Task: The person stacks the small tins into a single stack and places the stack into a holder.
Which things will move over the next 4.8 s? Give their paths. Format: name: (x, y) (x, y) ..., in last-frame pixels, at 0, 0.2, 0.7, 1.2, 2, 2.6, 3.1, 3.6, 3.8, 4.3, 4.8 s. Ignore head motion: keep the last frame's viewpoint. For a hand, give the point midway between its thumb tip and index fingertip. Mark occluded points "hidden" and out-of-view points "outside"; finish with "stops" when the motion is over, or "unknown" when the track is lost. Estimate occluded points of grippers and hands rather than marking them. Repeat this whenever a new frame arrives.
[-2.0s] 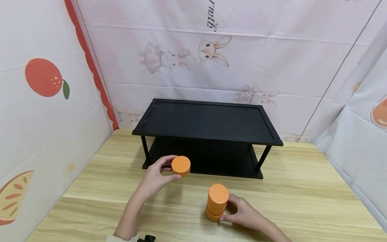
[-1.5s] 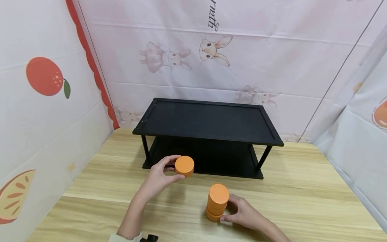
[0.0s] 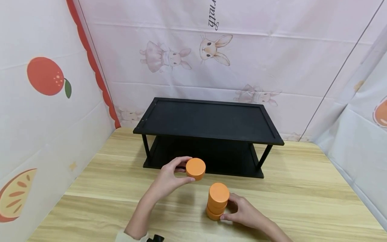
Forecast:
small round orange tin: (195, 169) (197, 169) (200, 171) (203, 172) (207, 174) (210, 177) (214, 178) (218, 181) (219, 182) (221, 185) (222, 186)
left hand: (191, 168) (192, 169) (195, 170) (199, 171) (202, 173) (206, 175) (211, 178) (214, 180) (215, 181) (217, 183) (218, 185)

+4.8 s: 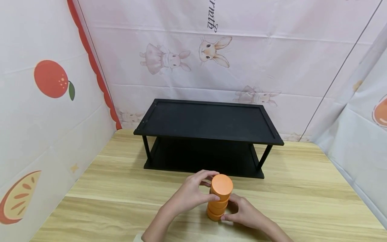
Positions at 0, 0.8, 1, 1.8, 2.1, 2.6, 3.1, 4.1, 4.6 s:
left hand: (218, 186) (217, 185) (217, 185) (217, 185) (217, 185) (216, 186) (212, 195) (213, 204) (214, 203)

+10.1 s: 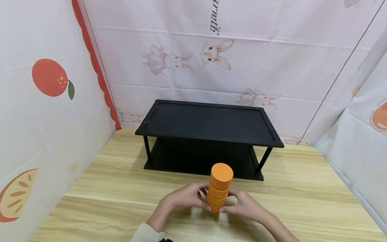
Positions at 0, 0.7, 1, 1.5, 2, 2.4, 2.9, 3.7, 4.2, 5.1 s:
small round orange tin: (221, 176) (219, 172) (219, 169) (220, 165) (219, 162) (219, 160) (219, 158) (219, 152) (219, 149) (219, 146)
stack of three orange tins: (217, 198) (216, 195) (215, 192) (216, 189) (215, 186) (215, 185) (215, 182) (216, 177) (216, 175) (216, 172)
left hand: (211, 200) (209, 197) (208, 195) (208, 191) (208, 189) (208, 187) (209, 185) (209, 181) (209, 179) (209, 176)
right hand: (215, 201) (214, 196) (213, 194) (214, 191) (215, 188) (215, 186) (215, 185) (216, 181) (216, 178) (216, 176)

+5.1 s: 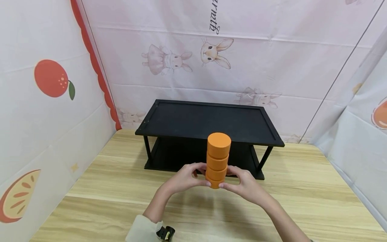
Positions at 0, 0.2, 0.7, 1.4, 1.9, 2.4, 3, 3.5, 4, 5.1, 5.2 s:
small round orange tin: (219, 146) (219, 146) (218, 145) (219, 143) (218, 141) (218, 140) (218, 136) (217, 134) (218, 132) (218, 126) (219, 126)
stack of three orange tins: (216, 171) (216, 171) (216, 171) (216, 169) (216, 167) (216, 166) (215, 163) (215, 161) (214, 159) (215, 154) (216, 153)
left hand: (209, 176) (209, 176) (208, 175) (209, 173) (209, 172) (208, 170) (208, 168) (207, 166) (207, 164) (208, 160) (208, 159)
right hand: (216, 175) (216, 175) (216, 175) (216, 173) (216, 171) (216, 170) (216, 169) (215, 166) (215, 165) (215, 161) (215, 160)

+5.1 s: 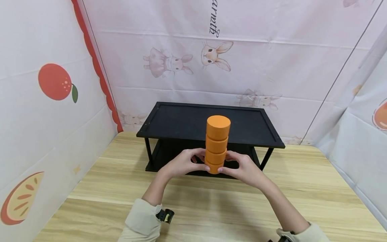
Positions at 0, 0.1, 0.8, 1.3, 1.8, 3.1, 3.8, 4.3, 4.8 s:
small round orange tin: (218, 128) (219, 128) (219, 126) (219, 124) (220, 123) (221, 116) (220, 113) (218, 109) (220, 107)
stack of three orange tins: (215, 155) (216, 154) (216, 153) (216, 151) (216, 150) (217, 144) (216, 141) (215, 138) (215, 135)
left hand: (208, 161) (208, 160) (209, 159) (209, 157) (209, 156) (209, 150) (208, 147) (208, 145) (207, 142)
right hand: (216, 162) (216, 161) (216, 160) (216, 158) (217, 157) (217, 151) (216, 148) (215, 145) (216, 143)

